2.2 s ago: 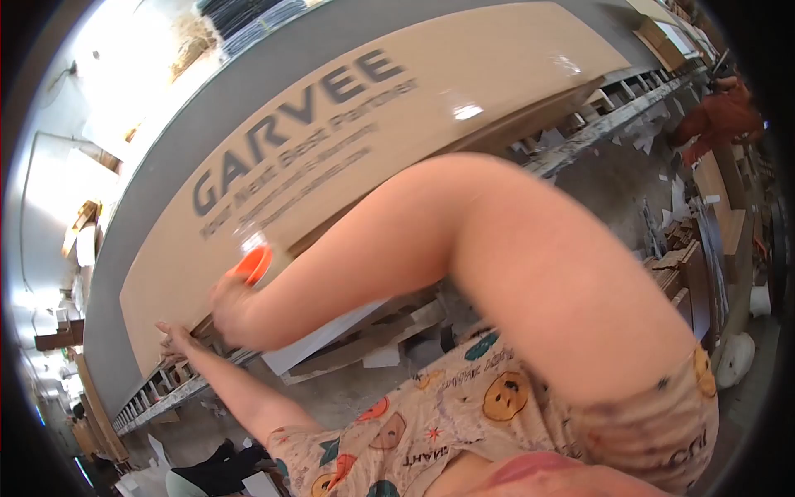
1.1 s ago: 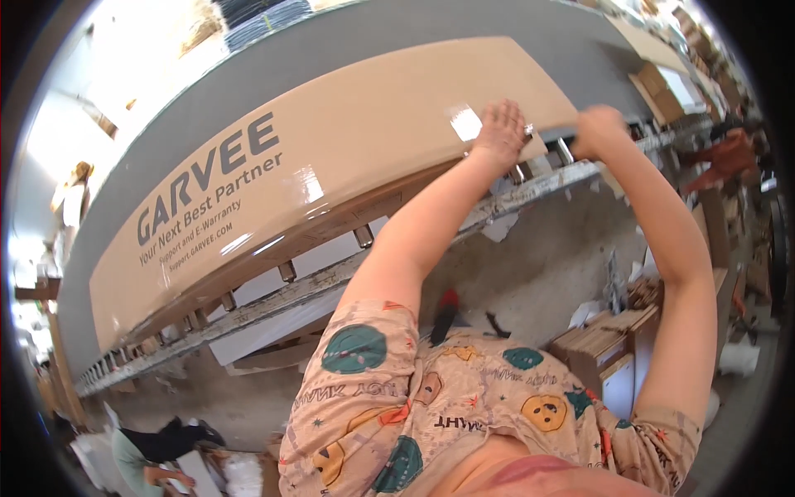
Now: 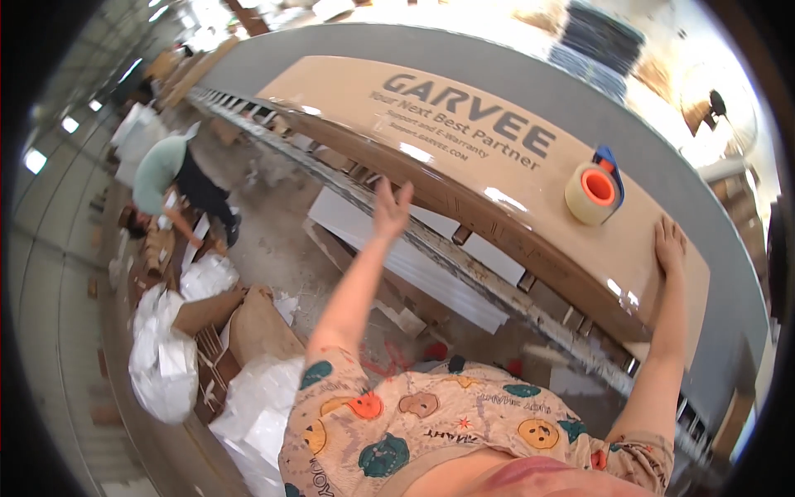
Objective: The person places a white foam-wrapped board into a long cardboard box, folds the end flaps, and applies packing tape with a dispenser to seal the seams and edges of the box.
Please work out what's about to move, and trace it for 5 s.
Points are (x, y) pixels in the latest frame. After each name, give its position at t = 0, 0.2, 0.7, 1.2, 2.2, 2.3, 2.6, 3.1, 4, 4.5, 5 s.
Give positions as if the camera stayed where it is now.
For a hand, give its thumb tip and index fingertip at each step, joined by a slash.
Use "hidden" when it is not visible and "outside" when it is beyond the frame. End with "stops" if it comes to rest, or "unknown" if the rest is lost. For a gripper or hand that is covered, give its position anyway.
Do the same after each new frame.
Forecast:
long GARVEE cardboard box: (497, 168) (479, 170) (486, 185) (529, 230) (512, 280) (508, 275) (499, 261) (486, 222) (456, 210) (462, 197) (443, 193)
orange and blue tape dispenser: (595, 189) (595, 189) (595, 189) (595, 189) hidden hidden hidden hidden (473, 183) (609, 288) (571, 307)
left hand: (411, 186)/(385, 173) (454, 258)/(437, 255) (575, 290)/(524, 270) (579, 396)/(570, 352) (544, 365)/(565, 353) (543, 364)/(565, 352) (536, 360)/(558, 346) (562, 353)/(549, 317) (556, 348)/(540, 312) (544, 328)/(532, 291) (531, 326)/(510, 298)
right hand: (657, 228)/(664, 216) (645, 207)/(647, 198) (650, 219)/(650, 220) (617, 288)/(626, 256) (594, 384)/(583, 377) (589, 380)/(578, 379) (590, 357)/(577, 361) (586, 343)/(579, 345) (461, 183)/(471, 198) (620, 270)/(602, 260) (545, 302)/(549, 270)

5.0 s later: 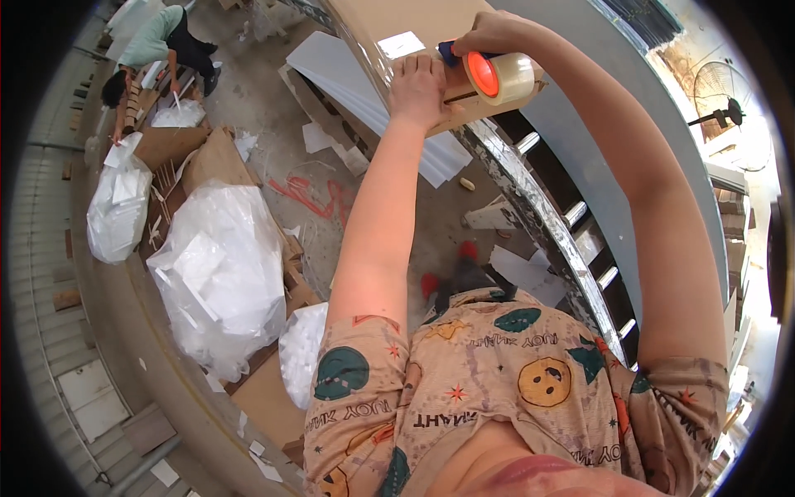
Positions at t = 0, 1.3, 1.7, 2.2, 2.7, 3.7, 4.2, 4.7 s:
long GARVEE cardboard box: (416, 25) (386, 39) (360, 47) (390, 30) (390, 15) (347, 7) (340, 0) (338, 13)
orange and blue tape dispenser: (491, 72) (585, 61) (556, 65) (531, 48) (312, 98) (540, 60) (498, 52) (468, 58)
left hand: (456, 107)/(434, 66) (376, 56)/(347, 43) (339, 58)/(353, 58) (391, 30)/(385, 10) (398, 35)/(411, 18) (490, 8)/(482, 12) (463, 1)/(459, 4) (476, 1)/outside
right hand: (458, 51)/(474, 43) (594, 54)/(576, 57) (551, 66)/(532, 66) (565, 73)/(554, 78) (330, 107)/(360, 101) (550, 65)/(535, 71) (497, 38)/(483, 41) (480, 74)/(481, 71)

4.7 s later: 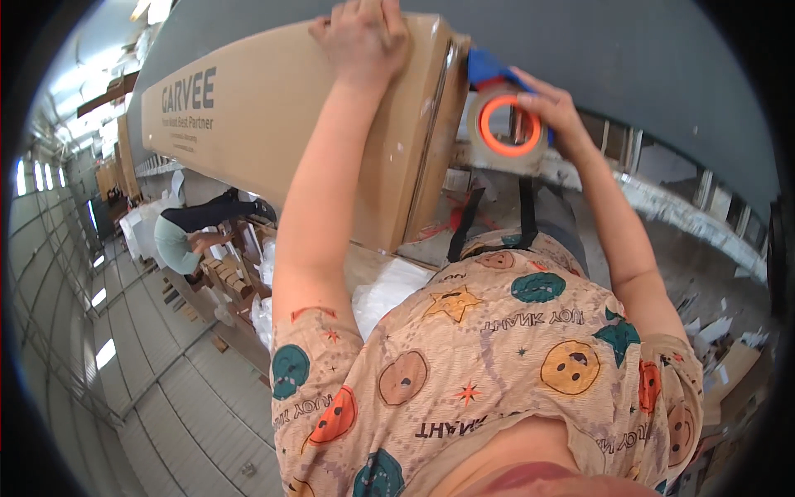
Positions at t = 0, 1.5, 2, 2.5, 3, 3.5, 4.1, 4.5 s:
long GARVEE cardboard box: (286, 118) (232, 66) (232, 66) (232, 66) (229, 75) (251, 82) (224, 72) (254, 57)
orange and blue tape dispenser: (506, 114) (313, 211) (204, 66) (202, 71) (194, 63) stops
left hand: (395, 0)/(382, 6) (333, 270)/(333, 267) (295, 238)/(299, 236) (163, 151)/(167, 146) (150, 132)/(156, 126) (150, 146)/(156, 137) (168, 189)/(175, 185) (167, 134)/(174, 121)
right hand: (524, 101)/(509, 76) (276, 237)/(279, 213) (172, 97)/(180, 89) (169, 97)/(183, 83) (203, 132)/(206, 126) (186, 157)/(189, 157) (220, 12)/outside (167, 77)/(181, 58)

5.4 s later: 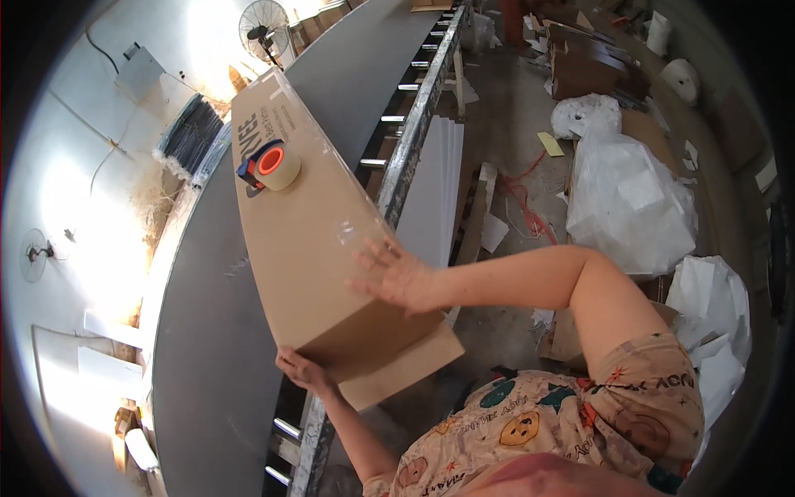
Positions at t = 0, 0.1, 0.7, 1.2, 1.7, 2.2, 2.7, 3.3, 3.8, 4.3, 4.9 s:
long GARVEE cardboard box: (317, 230) (327, 230) (347, 270) (358, 262) (346, 228) (324, 232) (317, 242) (318, 250) (325, 266) (316, 280) (313, 289)
orange and blue tape dispenser: (270, 166) (270, 166) (270, 166) (270, 166) (270, 166) (270, 166) (400, 218) (386, 306) (435, 398) (510, 337) (475, 370)
left hand: (283, 346)/(282, 345) (316, 336)/(296, 336) (383, 330)/(347, 313) (381, 340)/(351, 317) (377, 350)/(344, 310) (373, 371)/(350, 331) (365, 374)/(344, 338) (364, 376)/(336, 348) (367, 390)/(352, 355) (304, 402)/(274, 372) (294, 397)/(301, 379)
right hand: (405, 313)/(350, 284) (425, 290)/(373, 266) (454, 364)/(445, 354) (427, 329)/(419, 343) (369, 303)/(363, 286) (267, 178)/(258, 162) (393, 237)/(405, 227) (321, 354)/(330, 320) (413, 431)/(416, 402) (508, 333)/(492, 333) (488, 369)/(474, 364)

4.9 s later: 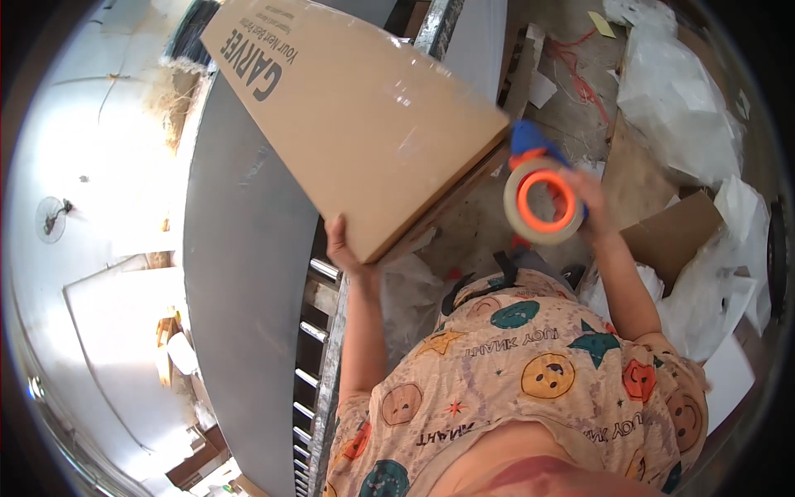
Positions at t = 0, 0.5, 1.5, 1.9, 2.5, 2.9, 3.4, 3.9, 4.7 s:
long GARVEE cardboard box: (354, 118) (353, 111) (360, 99) (432, 89) (383, 138) (328, 224) (344, 146) (352, 184) (201, 168)
orange and blue tape dispenser: (542, 190) (450, 282) (555, 252) (564, 87) (539, 221) (381, 343) (431, 326) (575, 324) (623, 229)
left hand: (337, 219)/(345, 199) (421, 173)/(413, 136) (537, 89)/(508, 83) (501, 105)/(497, 88) (510, 108)/(503, 96) (396, 248)/(396, 234) (396, 283)/(397, 274) (503, 185)/(521, 146) (515, 101)/(510, 99)
right hand: (567, 174)/(547, 173) (485, 276)/(490, 248) (566, 234)/(553, 216) (555, 62)/(542, 73) (556, 216)/(543, 191) (391, 332)/(397, 302) (426, 310)/(426, 288) (585, 313)/(584, 295) (635, 239)/(622, 229)

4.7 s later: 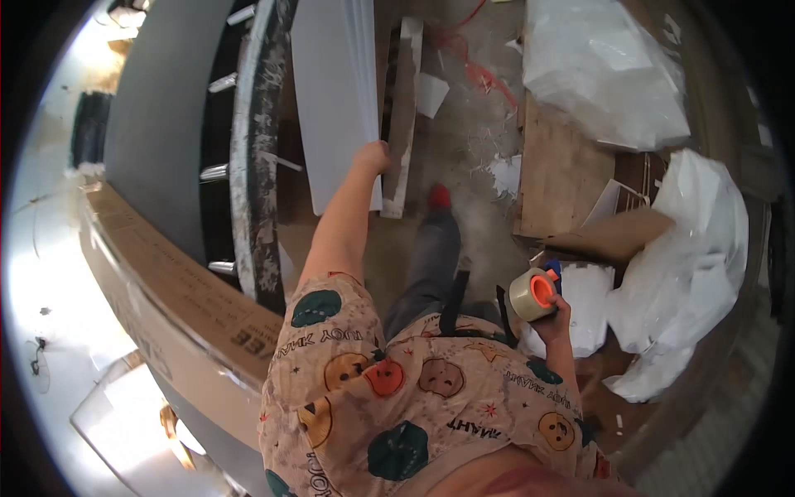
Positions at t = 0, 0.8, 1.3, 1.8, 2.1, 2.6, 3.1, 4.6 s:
orange and blue tape dispenser: (535, 292) (526, 210) (530, 177) (557, 142) (545, 70) outside outside hidden
long white foam board: (335, 87) (351, 156) (324, 53) outside hidden hidden hidden hidden
left hand: (390, 155)/(385, 151) (373, 203)/(378, 211) (368, 162)/(369, 156) (402, 119)/(399, 109) outside unknown
right hand: (553, 296)/(539, 280) (535, 205)/(528, 210) (543, 174)/(530, 174) (568, 134)/(550, 131) (555, 61)/(539, 65) outside outside unknown

